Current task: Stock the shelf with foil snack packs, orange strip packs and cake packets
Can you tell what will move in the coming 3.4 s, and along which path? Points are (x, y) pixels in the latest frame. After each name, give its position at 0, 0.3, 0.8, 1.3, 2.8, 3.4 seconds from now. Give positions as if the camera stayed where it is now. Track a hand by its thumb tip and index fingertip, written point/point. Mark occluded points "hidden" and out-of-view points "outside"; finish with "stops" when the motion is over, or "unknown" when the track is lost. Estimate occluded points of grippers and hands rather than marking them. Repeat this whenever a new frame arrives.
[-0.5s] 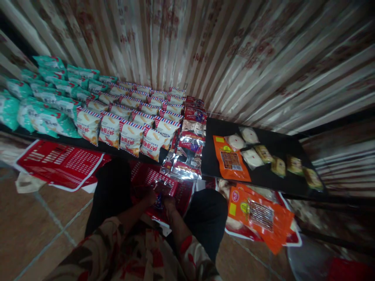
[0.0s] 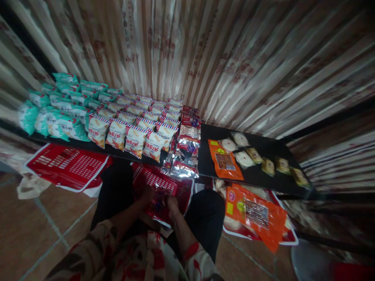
red and silver foil snack pack: (159, 203) (159, 202) (159, 207) (160, 207) (187, 183) (203, 166)
right hand: (164, 197)/(162, 195) (165, 195)/(163, 195) (170, 199)/(167, 194) (173, 202)/(169, 196) (196, 194)/(191, 185) (211, 180)/(219, 169)

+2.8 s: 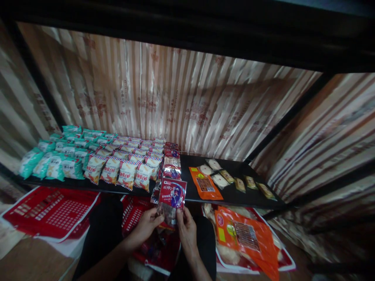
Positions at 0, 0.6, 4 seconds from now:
red and silver foil snack pack: (171, 202) (183, 187) (171, 175)
left hand: (166, 216)/(167, 215) (177, 202)/(175, 194) unknown
right hand: (179, 210)/(175, 205) (189, 196)/(196, 188) (164, 162)/(166, 155)

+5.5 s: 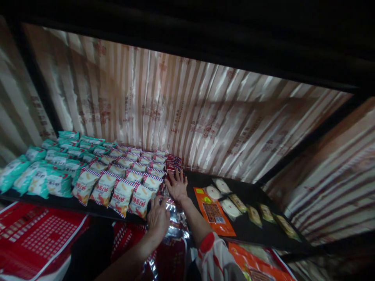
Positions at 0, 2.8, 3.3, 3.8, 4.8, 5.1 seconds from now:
red and silver foil snack pack: (173, 195) (172, 188) stops
red and silver foil snack pack: hidden hidden outside outside (153, 277) (164, 266)

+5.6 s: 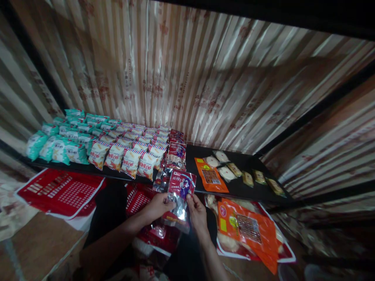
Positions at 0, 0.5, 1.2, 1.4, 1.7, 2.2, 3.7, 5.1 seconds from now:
red and silver foil snack pack: (179, 197) (178, 171) (176, 164) stops
left hand: (177, 204)/(176, 204) (175, 175)/(171, 165) (173, 171)/(172, 163) (174, 171)/(172, 163) (173, 172)/(172, 163) (173, 173)/(171, 164) (173, 173)/(169, 164) (170, 177)/(169, 165)
right hand: (187, 196)/(183, 194) (188, 170)/(188, 165) (185, 164)/(183, 160) (184, 164)/(183, 159) (178, 159)/(176, 154) (170, 158)/(171, 152) (169, 158)/(170, 152) (174, 168)/(174, 161)

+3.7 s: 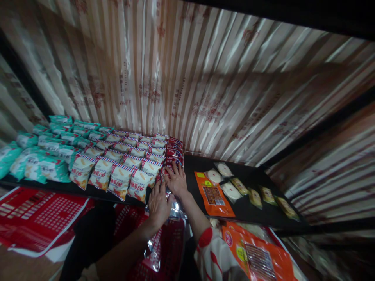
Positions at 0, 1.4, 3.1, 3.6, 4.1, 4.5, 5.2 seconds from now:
red and silver foil snack pack: (152, 251) (152, 251) hidden (146, 262) (147, 258) (145, 259) (156, 245)
right hand: (165, 175)/(166, 167) (170, 191)/(171, 181) unknown

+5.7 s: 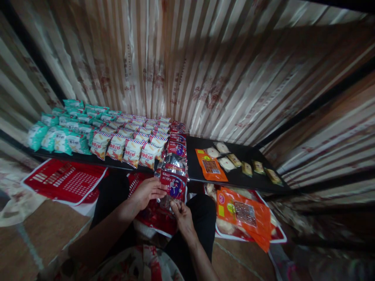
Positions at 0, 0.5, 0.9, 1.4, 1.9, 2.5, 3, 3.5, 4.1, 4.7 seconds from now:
red and silver foil snack pack: (171, 192) (179, 185) (183, 182) (181, 169) (178, 154) (178, 150) stops
left hand: (163, 184)/(161, 183) (170, 183)/(169, 183) (175, 185)/(173, 188) (176, 174)/(176, 174) (174, 160)/(173, 154) stops
right hand: (172, 203)/(169, 205) (181, 193)/(177, 195) (186, 189)/(183, 194) (189, 174)/(195, 168) (186, 157)/(185, 155) (183, 153)/(183, 150) (180, 153)/(181, 148) (172, 146)/(173, 140) stops

